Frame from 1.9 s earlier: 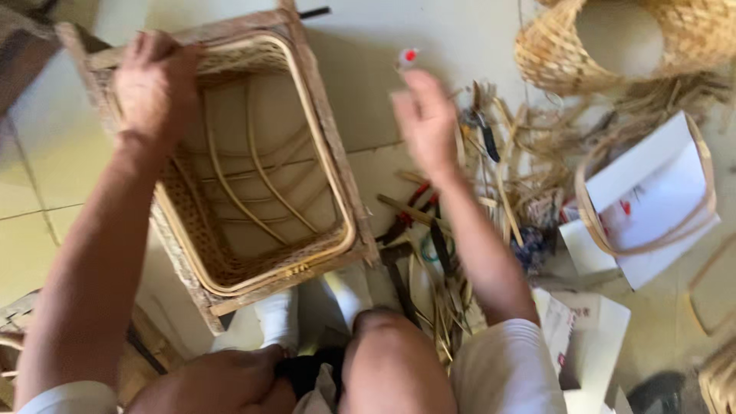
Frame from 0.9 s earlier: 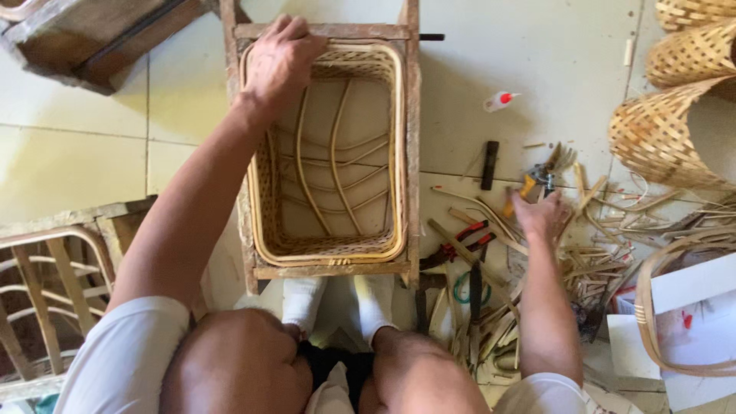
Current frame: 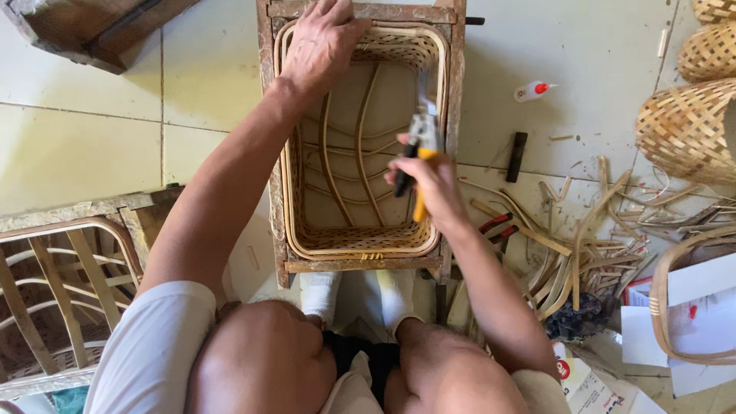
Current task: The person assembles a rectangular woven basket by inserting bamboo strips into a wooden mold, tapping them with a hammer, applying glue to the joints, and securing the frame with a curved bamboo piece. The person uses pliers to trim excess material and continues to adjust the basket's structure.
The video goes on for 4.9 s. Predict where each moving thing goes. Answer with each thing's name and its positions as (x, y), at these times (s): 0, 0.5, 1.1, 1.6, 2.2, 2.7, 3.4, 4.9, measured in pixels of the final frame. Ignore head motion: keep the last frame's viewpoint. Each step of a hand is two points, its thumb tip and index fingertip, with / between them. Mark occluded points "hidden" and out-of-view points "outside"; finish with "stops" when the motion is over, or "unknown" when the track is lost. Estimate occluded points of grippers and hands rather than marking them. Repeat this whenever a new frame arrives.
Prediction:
wooden mold with rectangular woven basket: (362, 140) (361, 135) (362, 135) (359, 143) (357, 136) (355, 139) (354, 133) (346, 140)
pruning shears with yellow and black handles: (421, 144) (383, 101) (380, 88) (370, 89) (578, 159) (551, 164) stops
curved bamboo rim strip: (442, 115) (439, 133) (438, 132) (433, 133) (436, 135) (429, 138) (426, 128) (423, 143)
left hand: (351, 30)/(363, 27) (353, 31)/(361, 28) (350, 35)/(364, 24) (351, 38)/(364, 21) (369, 48)/(370, 40) (366, 46)/(361, 28) (362, 58)/(360, 29) (364, 62)/(358, 57)
right hand: (404, 162)/(402, 138) (369, 122)/(373, 120) (365, 107)/(371, 102) (356, 103)/(360, 107) (554, 168)/(595, 163) (477, 106)/(474, 100) (371, 38)/(377, 46) (499, 37)/(503, 27)

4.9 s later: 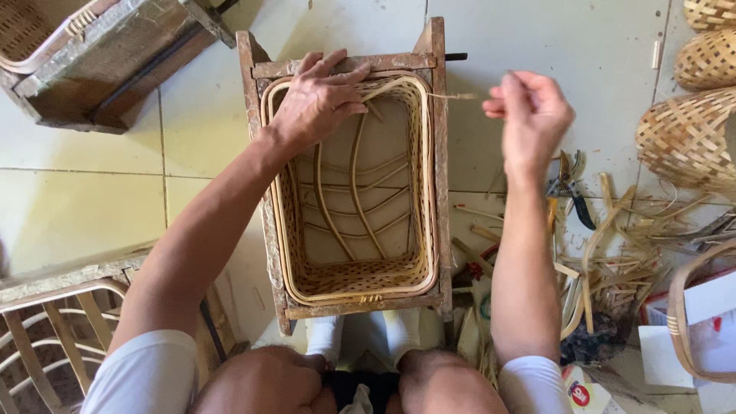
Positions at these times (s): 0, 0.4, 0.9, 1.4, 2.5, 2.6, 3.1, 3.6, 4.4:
thin bamboo sliver: (458, 97) (406, 101) (451, 95) (419, 110) hidden hidden hidden hidden hidden
left hand: (363, 111)/(357, 106) (364, 110)/(360, 102) (364, 112)/(363, 102) (366, 104)/(358, 103) (365, 105)/(357, 102) (365, 102)/(358, 99) (364, 103)/(356, 100) (364, 98)/(357, 96) (364, 98)/(356, 91)
right hand: (496, 80)/(500, 70) (414, 90)/(420, 85) (502, 75)/(492, 71) (428, 109)/(433, 104) (430, 94)/(442, 89) (432, 89)/(445, 85) (433, 100)/(438, 95) (418, 224)/(459, 180) (422, 290)/(437, 280)

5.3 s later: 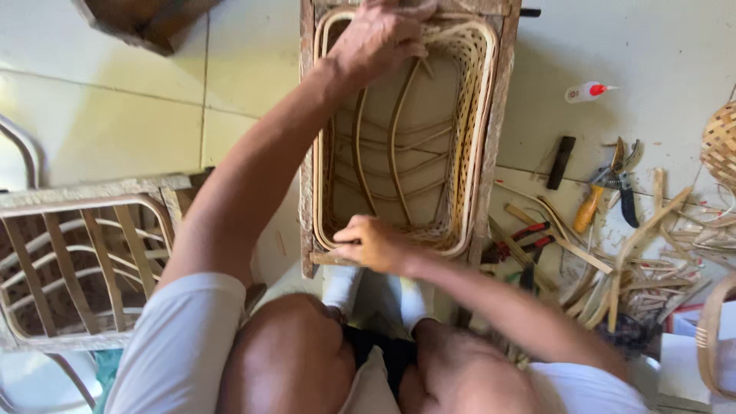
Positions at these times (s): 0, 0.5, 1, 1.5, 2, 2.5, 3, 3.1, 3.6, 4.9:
wooden mold with rectangular woven basket: (399, 136) (399, 129) (397, 129) (398, 128) (393, 130) (398, 118) (415, 129) (408, 132) stops
dark-handled hammer: (470, 299) (470, 299) (470, 299) (470, 299) (470, 299) (470, 299) (477, 290) (486, 301) (593, 262) (490, 242)
dark flat knife: (526, 283) (526, 283) (526, 283) (526, 283) (526, 283) (555, 293) (587, 301) stops
curved bamboo rim strip: (476, 138) (479, 131) (480, 132) (480, 114) (478, 119) (480, 114) (497, 131) (494, 127) (501, 120) (494, 123)
left hand: (426, 43)/(413, 40) (423, 40)/(411, 34) (422, 39)/(410, 31) (412, 34)/(409, 27) (404, 40)/(399, 32) (403, 31)/(400, 30) (421, 40)/(413, 29) (422, 41)/(416, 24) (425, 40)/(413, 33) (412, 41)/(412, 35)
right hand: (340, 248)/(340, 236) (328, 244)/(333, 238) (457, 146)/(501, 129) (466, 128)/(510, 103) (556, 203)/(567, 186) (525, 292)/(531, 301) (458, 296)/(469, 288) (470, 305)/(477, 299) (547, 249)/(552, 224) (470, 250)/(474, 237)

